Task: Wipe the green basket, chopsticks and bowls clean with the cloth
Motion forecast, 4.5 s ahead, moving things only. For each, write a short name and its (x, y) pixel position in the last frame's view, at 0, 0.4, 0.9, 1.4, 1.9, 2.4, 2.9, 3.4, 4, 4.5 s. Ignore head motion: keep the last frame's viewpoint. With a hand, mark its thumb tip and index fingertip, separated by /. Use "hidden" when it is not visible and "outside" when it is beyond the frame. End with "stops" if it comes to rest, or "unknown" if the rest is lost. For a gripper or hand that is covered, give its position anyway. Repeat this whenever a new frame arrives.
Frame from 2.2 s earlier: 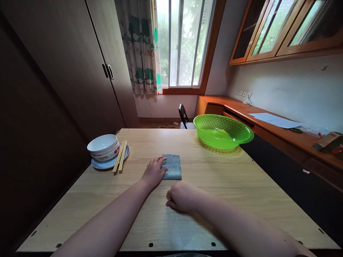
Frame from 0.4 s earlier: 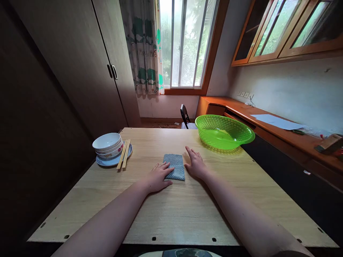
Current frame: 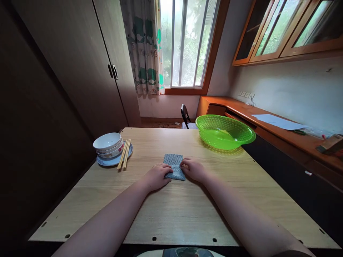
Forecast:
pair of wooden chopsticks: (127, 153) (127, 153) (127, 153) (127, 153) (127, 153) (127, 153) (127, 153) (127, 153) (127, 153) (127, 146)
left hand: (171, 180)/(175, 172) (170, 171)/(169, 160) (170, 183)/(175, 169) (170, 176)/(174, 169) (172, 180)/(173, 166) (172, 177)/(176, 175) (170, 166)/(170, 162) (168, 168)/(167, 154) (177, 178)/(176, 164) (131, 150)/(127, 150)
right hand: (182, 167)/(180, 168) (180, 168)/(178, 166) (182, 165)/(180, 165) (176, 182)/(177, 175) (180, 177)/(181, 175) (181, 173)/(181, 174) (180, 166)/(180, 167) (179, 166)/(181, 158) (172, 174)/(174, 160) (179, 165)/(178, 158)

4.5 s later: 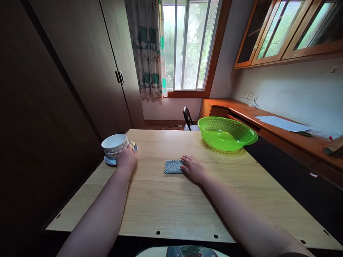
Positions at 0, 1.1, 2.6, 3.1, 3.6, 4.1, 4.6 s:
blue-grey patterned cloth: (174, 167) (173, 166) (180, 156) (177, 158) (170, 151) (177, 153) (174, 155)
pair of wooden chopsticks: (132, 146) (158, 149) (183, 148) (181, 148) (174, 143) (181, 149) (178, 148)
left hand: (136, 150)/(132, 150) (159, 151)/(158, 151) (173, 157)/(174, 158) (174, 156)/(174, 159) (170, 152)/(171, 156) (176, 158)/(176, 161) (174, 161)/(175, 163)
right hand: (181, 165)/(180, 158) (175, 165)/(176, 158) (178, 150)/(178, 151) (173, 153)/(173, 154) (176, 149)/(173, 156) (180, 147)/(176, 149) (173, 154)/(171, 153)

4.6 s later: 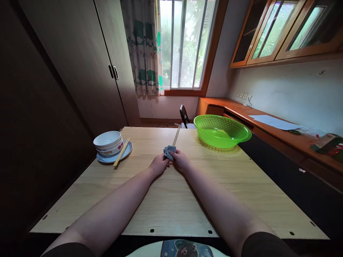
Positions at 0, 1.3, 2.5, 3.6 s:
blue-grey patterned cloth: (170, 152) (185, 144) (169, 156) (181, 147)
pair of wooden chopsticks: (174, 145) (176, 152) (172, 147) (173, 151)
left hand: (170, 158)/(171, 160) (167, 158)/(165, 162) (168, 157)/(167, 161) (162, 154)/(158, 160)
right hand: (169, 151)/(167, 150) (184, 141)/(185, 140) (168, 154)/(167, 153) (182, 144)/(182, 142)

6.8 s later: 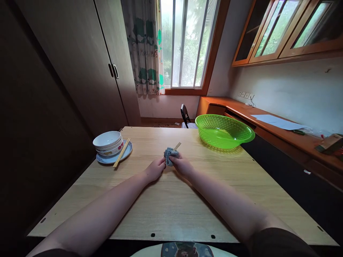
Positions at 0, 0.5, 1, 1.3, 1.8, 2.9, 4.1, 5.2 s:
blue-grey patterned cloth: (170, 156) (176, 153) (179, 150) (181, 151) (171, 172) stops
pair of wooden chopsticks: (168, 159) (166, 164) (168, 161) (162, 153) (162, 151) (198, 141) stops
left hand: (169, 161)/(169, 165) (170, 160)/(166, 167) (169, 161)/(164, 168) (164, 155)/(160, 162) (161, 154)/(162, 159) (161, 157)/(160, 150) (161, 158)/(161, 152) (128, 149)/(129, 149)
right hand: (169, 156)/(169, 152) (175, 149)/(174, 148) (180, 145)/(181, 144) (180, 146)/(181, 146) (167, 167)/(168, 160) (199, 144)/(196, 142) (200, 148)/(198, 146) (189, 149)/(190, 151)

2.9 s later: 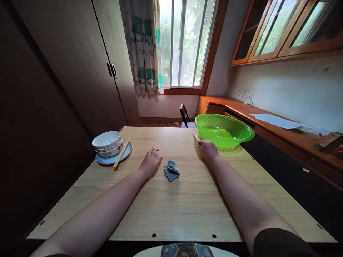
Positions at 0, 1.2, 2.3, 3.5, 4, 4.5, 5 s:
blue-grey patterned cloth: (171, 171) (171, 171) (171, 171) (173, 156) (172, 154) (174, 158) (176, 154)
pair of wooden chopsticks: (122, 153) (122, 153) (127, 149) (161, 170) (160, 170) (160, 167) (166, 162)
left hand: (161, 157)/(159, 150) (161, 158)/(161, 152) (128, 150)/(128, 150) (169, 160)/(167, 159) (167, 159)/(165, 157) (168, 157)/(163, 157) (170, 161)/(166, 160)
right hand: (199, 143)/(196, 142) (200, 148)/(197, 146) (189, 149)/(190, 150) (174, 155)/(175, 153) (174, 159)/(174, 154) (181, 145)/(168, 152) (174, 152)/(172, 152)

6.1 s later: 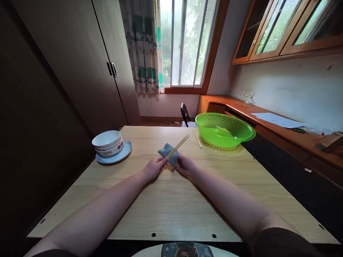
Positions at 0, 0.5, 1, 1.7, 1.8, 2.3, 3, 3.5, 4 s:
pair of wooden chopsticks: (174, 151) (172, 152) (169, 150) (176, 151) (175, 151) (173, 151) (177, 151) (182, 152) (182, 153)
left hand: (168, 157)/(166, 163) (168, 158)/(166, 165) (166, 156)/(164, 163) (168, 158)/(170, 158) (169, 159)/(169, 157) (163, 159)/(167, 153) (166, 159)/(167, 163) stops
right hand: (173, 155)/(170, 152) (175, 150)/(172, 152) (177, 149)/(170, 150) (173, 153)/(172, 150) (172, 155)/(169, 153) (173, 151)/(169, 152) (173, 154)/(172, 152) (171, 154)/(171, 155) (169, 158)/(168, 158)

